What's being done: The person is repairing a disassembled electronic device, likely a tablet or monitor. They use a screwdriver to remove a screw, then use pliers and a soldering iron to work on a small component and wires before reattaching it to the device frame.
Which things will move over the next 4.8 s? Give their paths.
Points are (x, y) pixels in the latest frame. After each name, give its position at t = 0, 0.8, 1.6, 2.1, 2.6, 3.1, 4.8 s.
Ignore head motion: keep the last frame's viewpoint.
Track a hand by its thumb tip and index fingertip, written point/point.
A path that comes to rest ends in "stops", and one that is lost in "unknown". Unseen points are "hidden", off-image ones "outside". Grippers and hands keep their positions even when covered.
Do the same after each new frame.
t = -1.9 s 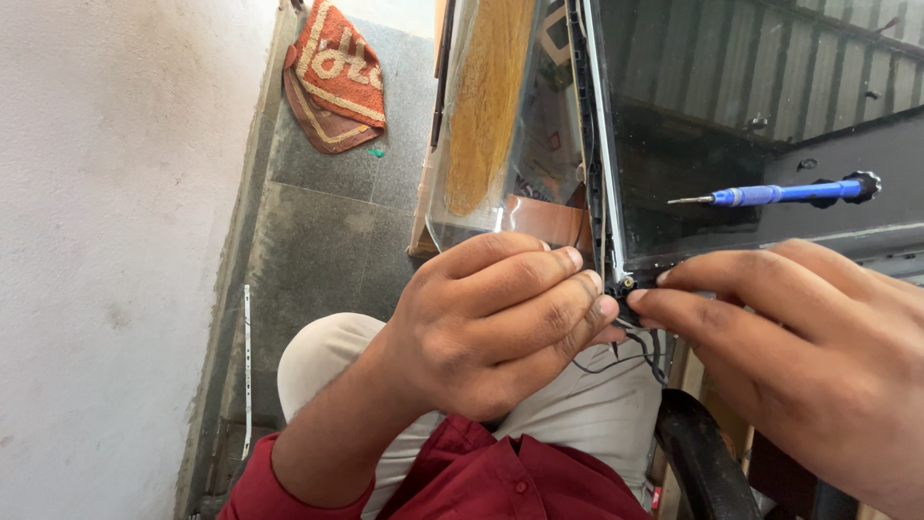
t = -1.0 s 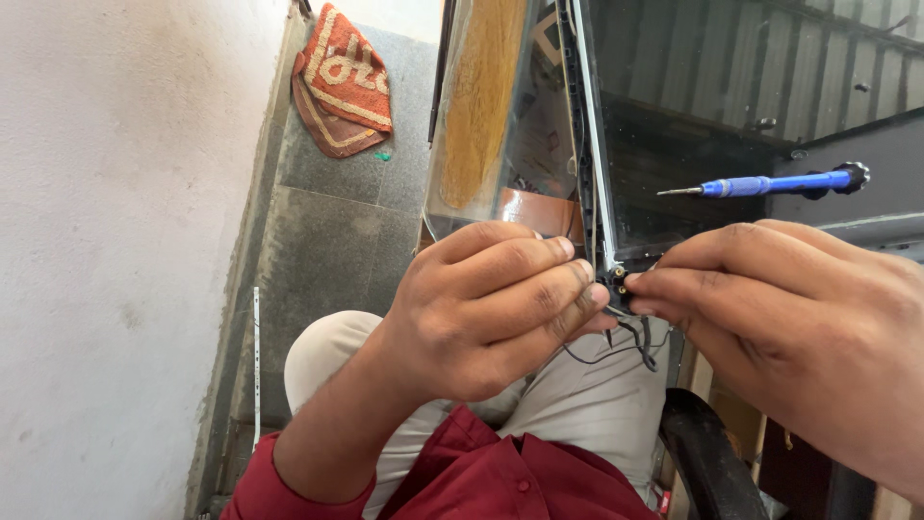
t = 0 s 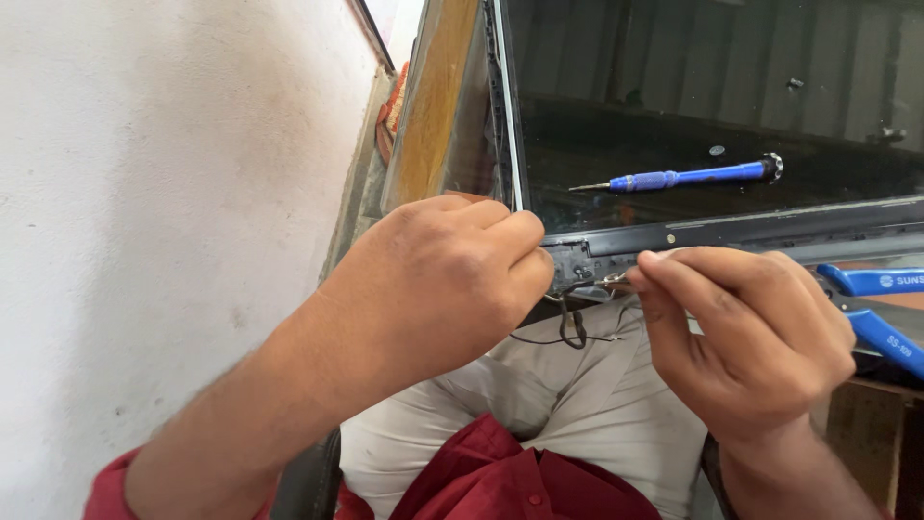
left hand: (518, 274)/(504, 281) (531, 273)/(510, 290) (498, 279)/(504, 274) (495, 289)/(489, 265) (483, 288)/(476, 263) (482, 305)/(481, 265) (515, 301)/(517, 290)
right hand: (640, 263)/(656, 255) (654, 260)/(674, 257) (666, 264)/(683, 262) (639, 272)/(649, 267) (644, 280)/(655, 269) (625, 278)/(642, 271) outside

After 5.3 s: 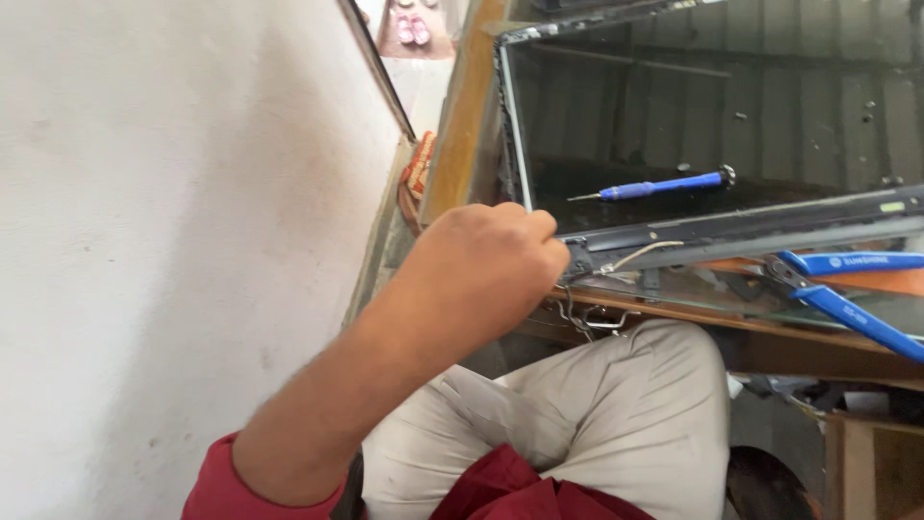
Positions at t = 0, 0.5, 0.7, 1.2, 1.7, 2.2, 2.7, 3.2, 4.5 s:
small white glue tube: outside outside outside outside (775, 278) (585, 274) (557, 261) (556, 265) (578, 257)
left hand: (530, 271)/(528, 273) (538, 268)/(538, 270) (543, 273)/(532, 266) (510, 269)/(509, 264) (499, 273)/(493, 271) (502, 276)/(496, 275) (489, 268)/(491, 271) (486, 270)/(493, 270) (500, 271)/(493, 269)

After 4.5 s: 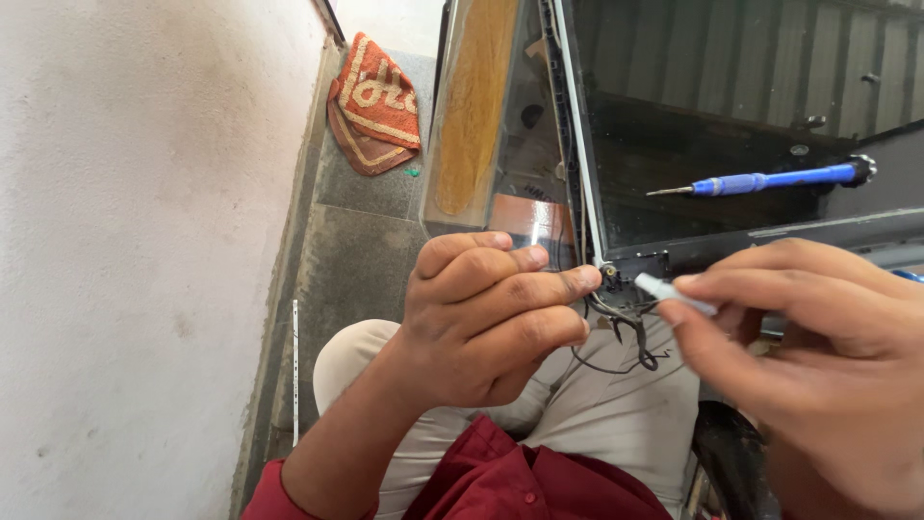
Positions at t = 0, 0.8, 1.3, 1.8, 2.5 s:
small white glue tube: (667, 292) outside outside hidden hidden
silver metal tweezers: outside outside outside outside (920, 312)
left hand: (586, 332)/(572, 325) (580, 331)/(555, 330) (606, 353)/(593, 354) (613, 424)/(595, 413) (693, 321)/(677, 297)
right hand: (672, 323)/(693, 282) outside outside unknown

